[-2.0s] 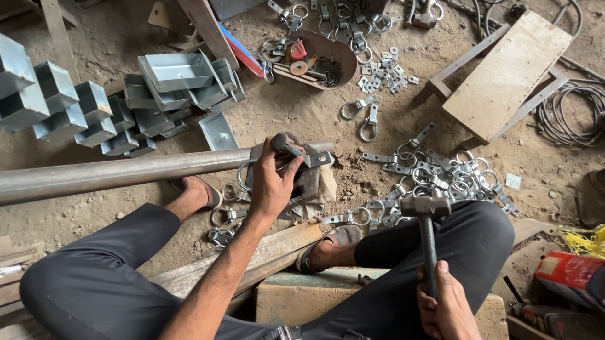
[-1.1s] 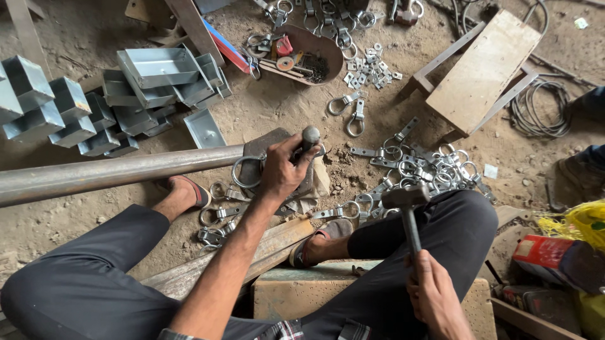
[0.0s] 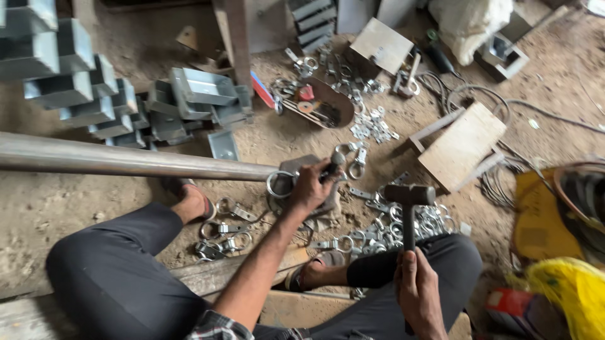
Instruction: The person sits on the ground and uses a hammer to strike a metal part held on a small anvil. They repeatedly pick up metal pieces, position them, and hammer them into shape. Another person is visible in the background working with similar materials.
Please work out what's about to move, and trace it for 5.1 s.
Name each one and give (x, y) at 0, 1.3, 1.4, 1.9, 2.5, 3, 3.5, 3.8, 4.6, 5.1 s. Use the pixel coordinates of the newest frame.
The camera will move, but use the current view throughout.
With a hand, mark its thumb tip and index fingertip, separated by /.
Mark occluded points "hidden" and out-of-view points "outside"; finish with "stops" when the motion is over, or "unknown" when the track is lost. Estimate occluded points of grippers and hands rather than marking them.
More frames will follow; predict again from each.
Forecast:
small sledge hammer: (409, 222) (434, 267) (416, 241) (412, 183) (423, 281) (418, 275) (415, 275) (393, 251) (408, 252) (423, 273)
steel punch: (332, 167) (330, 162) (333, 161) (338, 170) (302, 159) (310, 154) (318, 151) (330, 161) (322, 154) (315, 169)
metal strap with ring: (307, 181) (316, 176) (317, 176) (312, 184) (315, 178) (322, 176) (319, 174) (313, 182) (313, 181) (319, 173)
left hand: (337, 171)/(336, 171) (340, 168)/(340, 159) (341, 170)/(339, 162) (343, 177)/(341, 175) (318, 162)/(319, 161) (326, 160)/(324, 160) (331, 159)/(325, 160) (340, 166)/(333, 161) (332, 161)/(330, 165) (326, 170)/(326, 172)
right hand: (409, 252)/(398, 266) (446, 286)/(413, 287) (407, 262)/(400, 272) (397, 188)/(394, 201) (428, 298)/(415, 312) (424, 291)/(412, 314) (419, 293)/(409, 314) (398, 271)/(392, 288) (421, 287)/(412, 278) (435, 294)/(418, 304)

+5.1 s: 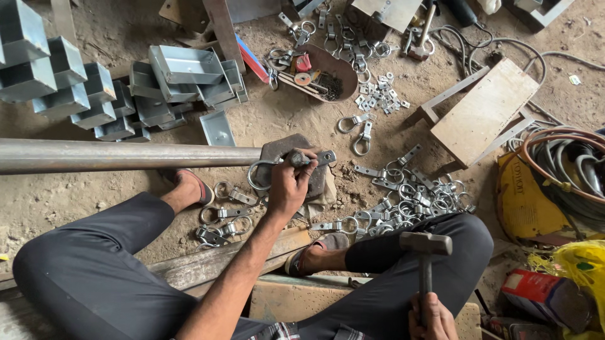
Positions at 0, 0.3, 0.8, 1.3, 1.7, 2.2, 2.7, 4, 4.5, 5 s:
small sledge hammer: (425, 267) (426, 270) (380, 237) (358, 176) (432, 273) (435, 272) (434, 271) (378, 181) (406, 272) (421, 269)
steel punch: (300, 160) (302, 159) (320, 159) (323, 157) (294, 147) (295, 141) (304, 140) (313, 138) (306, 132) (280, 138)
metal strap with ring: (304, 164) (308, 163) (300, 166) (293, 175) (300, 165) (308, 162) (306, 162) (290, 161) (300, 158) (306, 161)
left hand: (312, 161)/(313, 162) (316, 160)/(317, 160) (327, 160)/(326, 152) (326, 160)/(325, 153) (307, 150)/(309, 151) (311, 148)/(313, 149) (316, 147)/(316, 147) (323, 143)/(319, 138) (316, 143)/(316, 141) (295, 142)/(298, 142)
right hand: (437, 291)/(419, 300) (439, 291)/(418, 309) (385, 264)/(378, 278) (355, 210)/(365, 204) (421, 300)/(427, 290) (441, 293)/(419, 311) (442, 291)/(420, 312) (386, 208)/(380, 229) (413, 296)/(396, 308) (417, 309)/(425, 296)

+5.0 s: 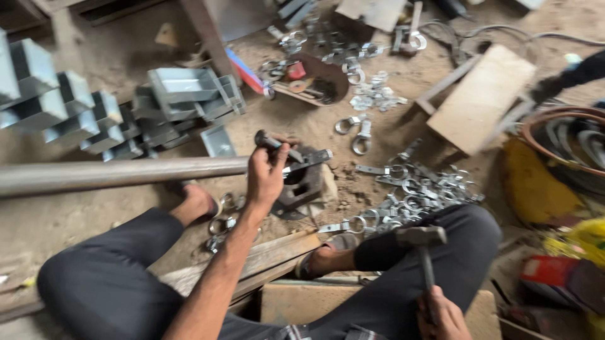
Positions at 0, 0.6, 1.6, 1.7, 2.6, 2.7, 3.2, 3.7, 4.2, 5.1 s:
small sledge hammer: (425, 262) (421, 261) (389, 213) (434, 188) (442, 273) (444, 269) (438, 261) (393, 237) (341, 167) (428, 256)
steel punch: (272, 144) (288, 147) (309, 152) (312, 151) (283, 146) (285, 145) (289, 149) (309, 158) (312, 150) (287, 135)
metal strap with ring: (299, 164) (302, 162) (292, 173) (290, 173) (294, 166) (293, 166) (296, 160) (289, 164) (277, 165) (298, 162)
left hand: (287, 147)/(290, 146) (301, 148)/(302, 146) (319, 153)/(316, 152) (319, 155)/(317, 154) (293, 151)/(294, 148) (296, 150)/(296, 147) (303, 152)/(303, 153) (314, 160)/(315, 157) (317, 160)/(314, 154) (299, 139)/(298, 139)
right hand: (424, 302)/(431, 287) (426, 309)/(432, 290) (396, 240)/(394, 255) (437, 226)/(426, 230) (443, 304)/(456, 296) (449, 302)/(449, 292) (450, 282)/(433, 308) (398, 269)/(389, 279) (341, 199)/(347, 207) (440, 276)/(423, 300)

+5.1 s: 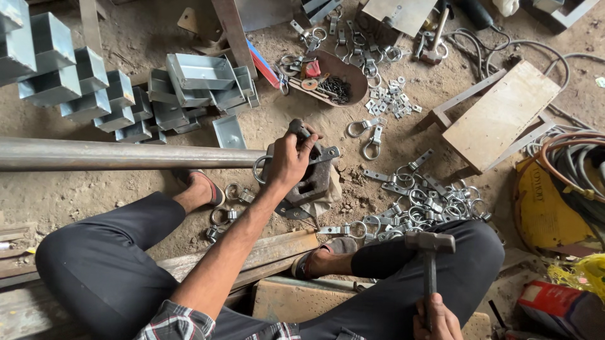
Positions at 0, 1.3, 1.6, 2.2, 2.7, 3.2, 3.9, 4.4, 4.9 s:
small sledge hammer: (429, 266) (362, 158) (416, 252) (433, 276) (424, 266) (562, 232) (405, 282) (409, 273) (417, 263)
steel punch: (302, 132) (329, 139) (313, 139) (302, 149) (319, 151) (327, 156) (299, 143) (301, 145) (323, 154)
metal strap with ring: (310, 160) (293, 163) (301, 169) (309, 165) (305, 161) (298, 169) (308, 161) (308, 159) (304, 158)
left hand: (313, 136)/(312, 137) (332, 148)/(331, 145) (321, 145)/(321, 148) (315, 154)/(319, 155) (330, 154)/(326, 157) (330, 158)/(326, 159) (313, 148)/(312, 146) (315, 148)/(315, 149) (331, 154)/(329, 153)
right hand: (440, 288)/(420, 310) (360, 192)/(357, 205) (416, 288)/(407, 292) (442, 302)/(420, 320) (429, 279)/(403, 286) (455, 210)/(450, 205) (418, 292)/(408, 292) (421, 285)/(402, 292) (417, 278)/(403, 278)

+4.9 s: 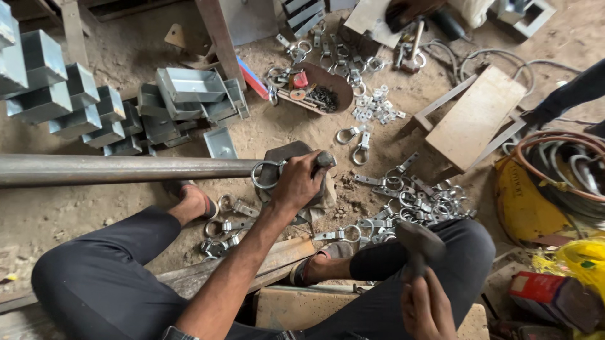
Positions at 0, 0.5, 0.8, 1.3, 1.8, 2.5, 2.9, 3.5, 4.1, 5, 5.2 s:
small sledge hammer: (418, 264) (566, 261) (383, 204) (434, 290) (432, 288) (436, 193) (359, 180) (448, 289) (447, 288) (449, 283) (449, 283)
steel punch: (320, 163) (320, 165) (324, 164) (308, 159) (302, 151) (322, 156) (318, 151) (306, 274) (296, 328) stops
metal strap with ring: (301, 168) (294, 178) (295, 175) (302, 176) (305, 175) (299, 177) (300, 178) (299, 172) (299, 172) (297, 165) (300, 166)
left hand: (328, 163)/(325, 162) (326, 166)/(325, 163) (332, 163)/(327, 162) (320, 165)/(308, 171) (314, 157)/(307, 164) (326, 163)/(320, 164) (326, 157)/(318, 161) (304, 275)/(305, 265) (290, 240)/(296, 237) (257, 169)/(261, 169) (256, 164)/(259, 163)
right hand: (420, 279)/(405, 280) (403, 218)/(401, 225) (388, 226)/(387, 232) (442, 292)/(424, 306) (441, 296)/(426, 302) (425, 220)/(411, 235) (360, 199)/(363, 217) (451, 303)/(436, 317) (454, 299)/(439, 316) (455, 293)/(441, 312) (456, 293)/(441, 312)

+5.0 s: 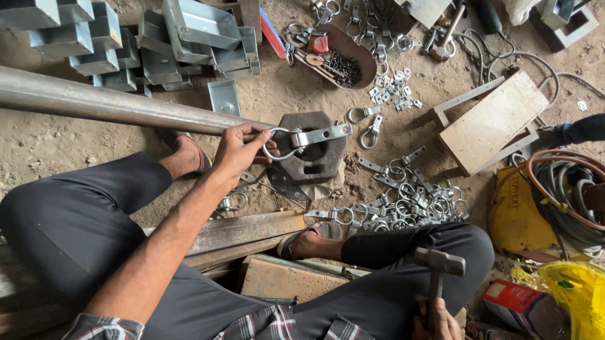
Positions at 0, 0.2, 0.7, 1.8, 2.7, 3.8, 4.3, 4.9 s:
small sledge hammer: (436, 283) (436, 284) (436, 284) (436, 290) (434, 289) (404, 235) (373, 143) (399, 197)
steel punch: (280, 300) (280, 300) (283, 241) (317, 120) (332, 122) (342, 131) (340, 131) (337, 138)
metal strap with ring: (311, 137) (313, 139) (315, 142) (326, 137) (326, 140) (317, 148) (312, 150) (305, 156)
left hand: (267, 133)/(271, 134) (266, 127)/(269, 128) (280, 240)/(282, 238) (334, 133)/(324, 125) (352, 130)/(341, 121) (353, 137)/(345, 125) (346, 136)/(344, 130) (349, 141)/(341, 137)
right hand: (440, 294)/(421, 309) (441, 295)/(422, 309) (441, 296)/(422, 310) (443, 300)/(423, 319) (438, 298)/(419, 318) (404, 252)/(395, 269) (382, 170)/(375, 181) (404, 221)/(397, 233)

